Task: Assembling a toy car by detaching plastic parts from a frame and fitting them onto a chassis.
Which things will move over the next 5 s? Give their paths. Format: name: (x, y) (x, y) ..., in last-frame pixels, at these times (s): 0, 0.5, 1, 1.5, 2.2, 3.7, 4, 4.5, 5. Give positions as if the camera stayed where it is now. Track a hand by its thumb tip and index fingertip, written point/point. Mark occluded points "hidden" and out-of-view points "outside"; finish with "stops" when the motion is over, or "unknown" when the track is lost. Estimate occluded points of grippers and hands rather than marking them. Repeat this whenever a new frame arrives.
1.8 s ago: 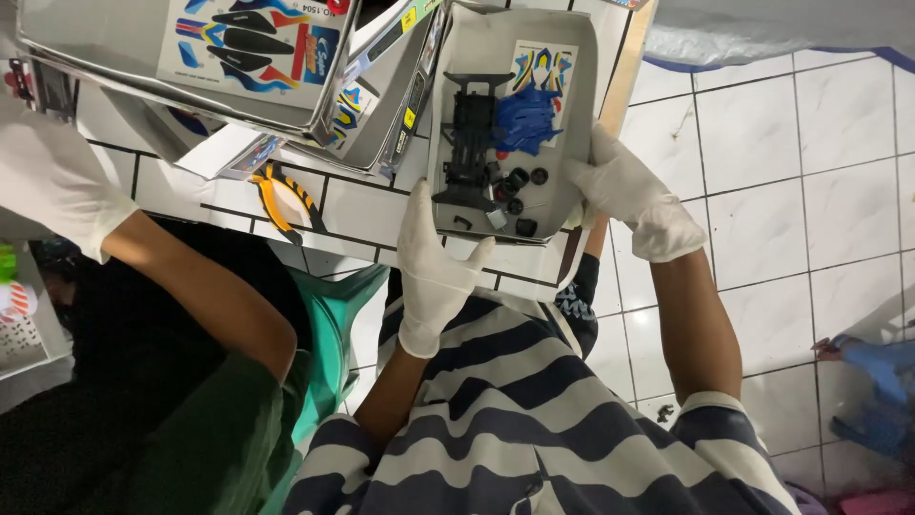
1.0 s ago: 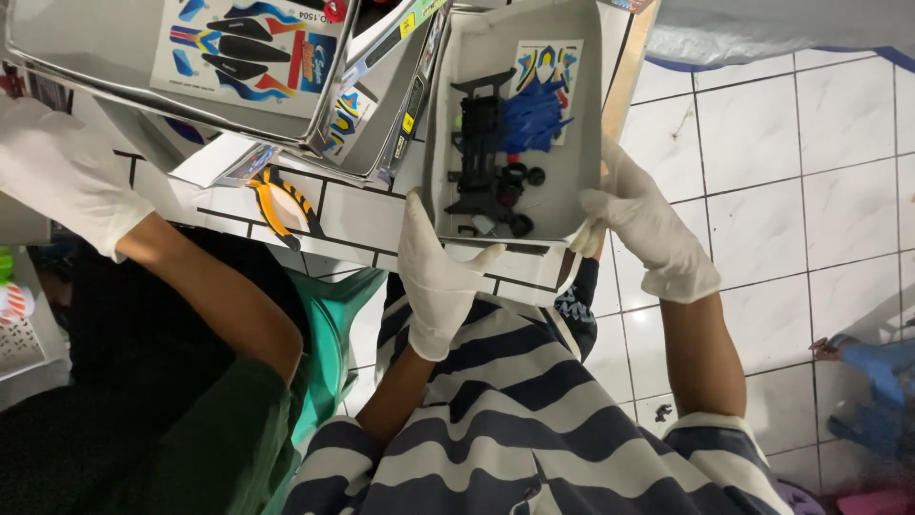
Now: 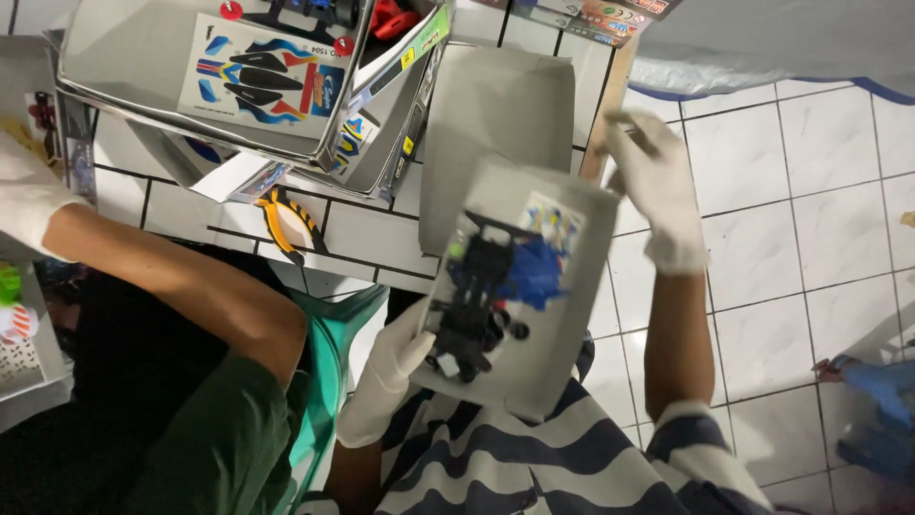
grey box tray with blue and black car parts: (518, 286) (519, 328) (478, 285) hidden hidden hidden hidden hidden hidden
box lid printed with a blue race car: (500, 136) (536, 137) (560, 168) (513, 200) (509, 189) (504, 182) (510, 155) (522, 109) (528, 111)
left hand: (443, 327)/(453, 287) (433, 336)/(468, 329) (416, 277)/(444, 264) (417, 259)/(423, 222) (443, 277)/(439, 268) (439, 261)/(424, 251) (459, 252)/(440, 228) (463, 209)/(445, 183) (453, 214)/(442, 184)
right hand: (605, 130)/(599, 116) (625, 57)/(645, 64) (680, 201)/(676, 138) (555, 303)/(554, 280) (536, 295)/(568, 254) (528, 279)/(557, 243) (516, 260)/(566, 212) (522, 226)/(585, 166) (520, 219)/(581, 160)

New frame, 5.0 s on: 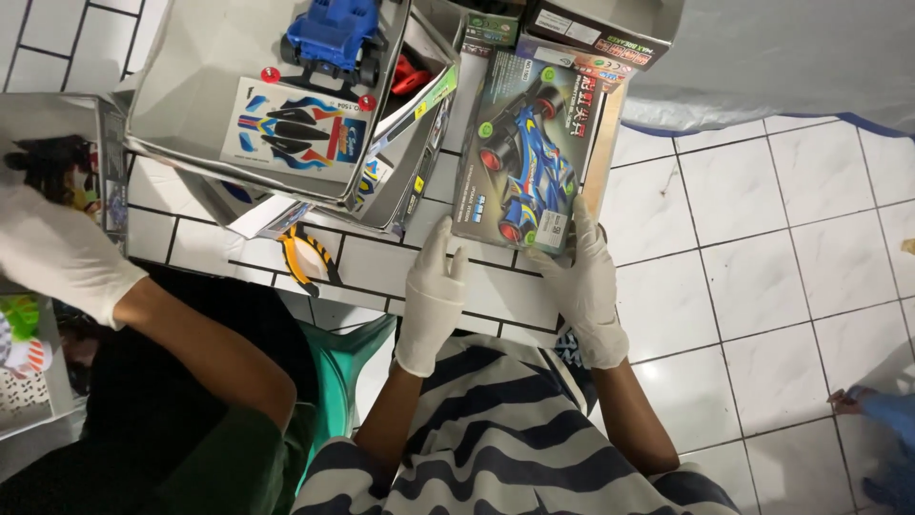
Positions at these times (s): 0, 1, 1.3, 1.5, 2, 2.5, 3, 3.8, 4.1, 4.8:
box lid printed with a blue race car: (532, 154) (529, 162) (528, 161) (537, 86) stops
grey box tray for the yellow car: (608, 20) outside outside outside (584, 236) (527, 259) (515, 236) (528, 198) (529, 200) (536, 205)
yellow car body shell: hidden outside outside outside (549, 206) (504, 235) (500, 201) (500, 166) stops
black toy car chassis with wheels: hidden outside outside outside (550, 213) (504, 240) (499, 206) (500, 172) stops
small red, white and black sticker sheet: hidden hidden outside outside (608, 207) (554, 246) (542, 223) (540, 220) (496, 258) (485, 264)
small red roller: hidden hidden hidden hidden (562, 137) (531, 177) (537, 154) (549, 125) stops
small red roller: hidden hidden hidden hidden (493, 166) (474, 191) (482, 148) (474, 114) stops
small red roller: hidden hidden hidden hidden hidden hidden (527, 268) (525, 246) (525, 236) (525, 236)
small red roller: hidden hidden hidden hidden (539, 290) (490, 309) (470, 257) (455, 214) stops
left hand: (461, 246)/(451, 218) (500, 278)/(470, 236) (490, 276)/(470, 238) (484, 274)/(470, 237) (448, 308)/(457, 283) (457, 318)/(457, 273) (440, 308)/(444, 284) (454, 284)/(451, 258) (452, 270)/(446, 240) (455, 277)/(452, 249)
right hand: (525, 251)/(581, 195) (673, 35)/(659, 57) (692, 26)/(668, 38) (713, 59)/(696, 80) (697, 322)/(689, 282) (592, 332)/(585, 305) (554, 325)/(565, 294) (564, 266)/(556, 262) (518, 316)/(519, 316) (533, 251)/(545, 255)

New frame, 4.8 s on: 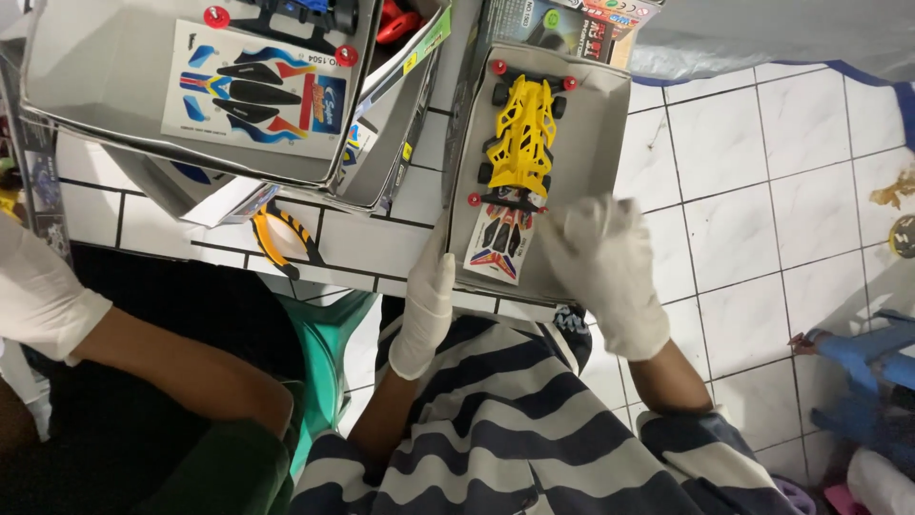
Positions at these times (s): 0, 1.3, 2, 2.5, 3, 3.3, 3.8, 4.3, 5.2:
small red roller: (499, 67) (499, 67) (499, 67) (499, 67) (499, 67) (499, 67) (499, 67) (503, 95) (510, 146)
left hand: (451, 254)/(445, 221) (449, 256)/(443, 225) (451, 249)/(447, 217) (449, 252)/(446, 223) (449, 250)/(457, 218) (451, 248)/(457, 223) (450, 248)/(455, 222) (444, 250)/(446, 257) (448, 253)/(444, 231)
right hand: (538, 224)/(551, 229) (498, 223)/(505, 225) (498, 202)/(489, 214) (594, 152)/(592, 151) (567, 78)/(583, 99) (575, 105)/(574, 108) (596, 119)/(577, 120) (492, 91)/(498, 103) (496, 113)/(486, 115)

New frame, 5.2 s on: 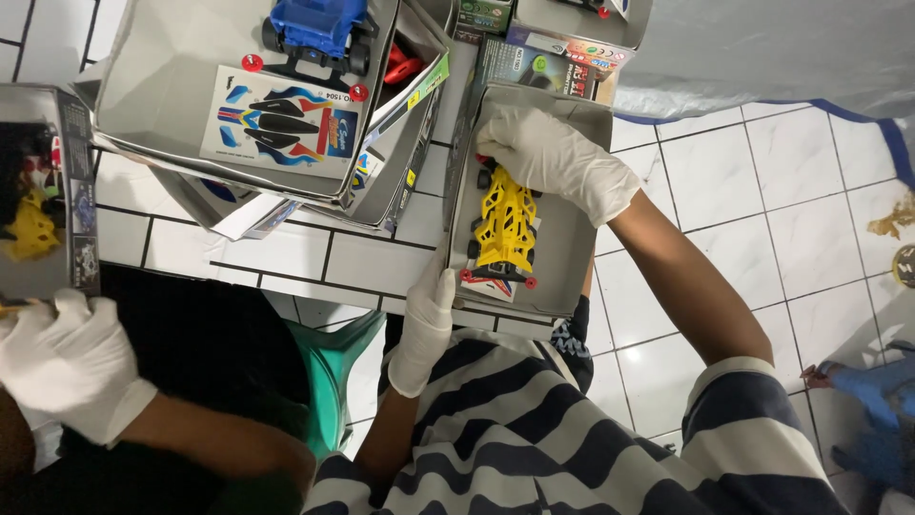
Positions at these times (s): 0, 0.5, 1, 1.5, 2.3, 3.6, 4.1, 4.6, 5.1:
small red roller: (480, 157) (504, 157) (504, 157) (504, 157) (504, 157) hidden hidden hidden hidden
right hand: (488, 146)/(479, 148) (506, 142)/(493, 132) (480, 159)/(476, 145) (486, 158)/(486, 154) (539, 175)/(534, 161) (532, 263)/(532, 246) (535, 266)/(528, 246) (549, 270)/(533, 244) (483, 270)/(480, 258)

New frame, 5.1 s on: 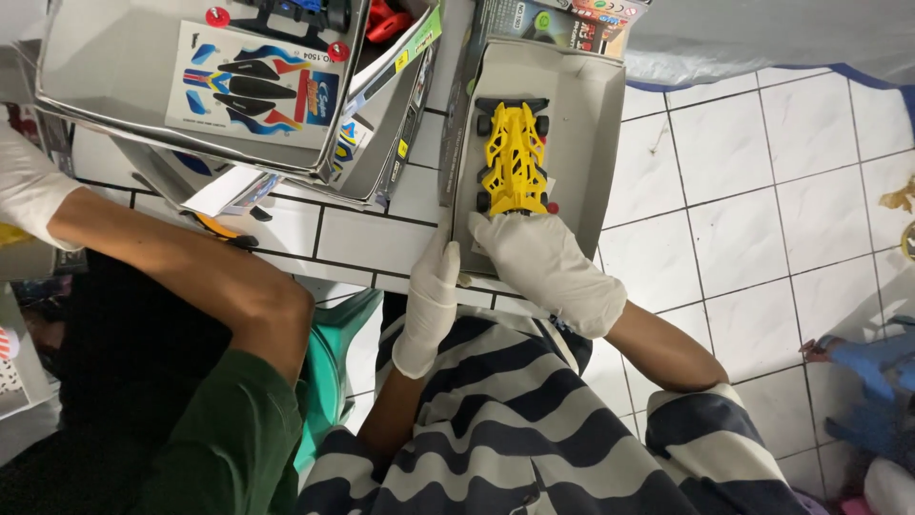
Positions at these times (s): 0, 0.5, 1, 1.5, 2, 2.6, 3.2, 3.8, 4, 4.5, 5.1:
yellow car body shell: (513, 159) (513, 159) (513, 159) (536, 147) (544, 150) (541, 149) (540, 145) (545, 164) (561, 156) (527, 163) (530, 163)
black toy car chassis with wheels: (513, 163) (513, 163) (520, 154) (535, 158) (542, 156) (551, 148) (563, 141) (560, 153) (551, 158) (539, 156) (520, 153)
left hand: (451, 241)/(446, 214) (453, 246)/(447, 220) (457, 251)/(433, 216) (492, 180)/(541, 143) (530, 171)/(580, 116) (538, 182)/(560, 126) (545, 170)/(548, 98) (545, 202)/(565, 129) (569, 205)/(575, 121) (556, 214)/(529, 125) (561, 195)/(524, 126)
right hand: (484, 243)/(481, 230) (504, 248)/(497, 232) (521, 218)/(532, 211) (542, 200)/(550, 194) (556, 189)/(567, 184) (587, 187)/(591, 195) (582, 186)/(603, 157) (567, 179)/(583, 151) (552, 184)/(586, 153) (566, 189)/(580, 216) (585, 177)/(584, 186)

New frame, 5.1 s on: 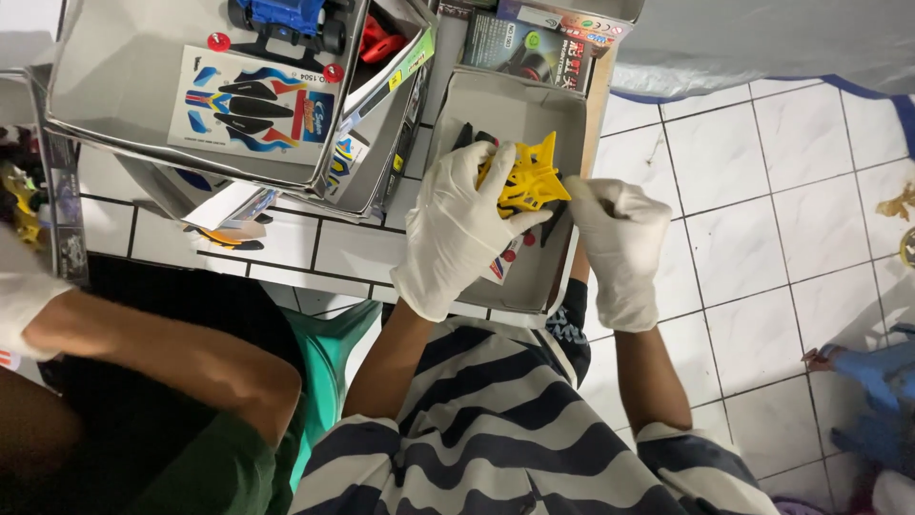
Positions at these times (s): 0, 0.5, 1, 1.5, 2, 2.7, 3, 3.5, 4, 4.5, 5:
yellow car body shell: (520, 179) (526, 183) (499, 207) (503, 227) (485, 238) (472, 269) (499, 250) (487, 226) (513, 92) stops
black toy car chassis with wheels: (508, 179) (508, 179) (508, 179) (508, 179) (508, 179) (508, 179) (508, 179) (508, 179) (508, 179) (465, 235) (399, 257)
small yellow spoiler piece: hidden hidden (517, 197) (520, 241) (495, 258) (576, 349) (539, 182) (472, 104) stops
left hand: (550, 210)/(512, 145) (561, 226)/(509, 155) (498, 214)/(486, 191) (509, 241)/(512, 206) (477, 254)/(476, 228) (428, 272)/(425, 262) (523, 271)/(504, 259) (491, 221)/(466, 202) (444, 287)/(450, 267) (448, 290)/(454, 269) (436, 249)/(438, 251)
right hand: (575, 192)/(574, 201) (560, 181)/(563, 161) (483, 258)/(539, 155) (491, 265)/(543, 179) (485, 258)/(505, 222) (583, 269)/(591, 288) (559, 179)/(553, 171) (482, 240)/(500, 201) (518, 204)/(549, 145) (508, 285)/(521, 212) (463, 313)/(468, 227)

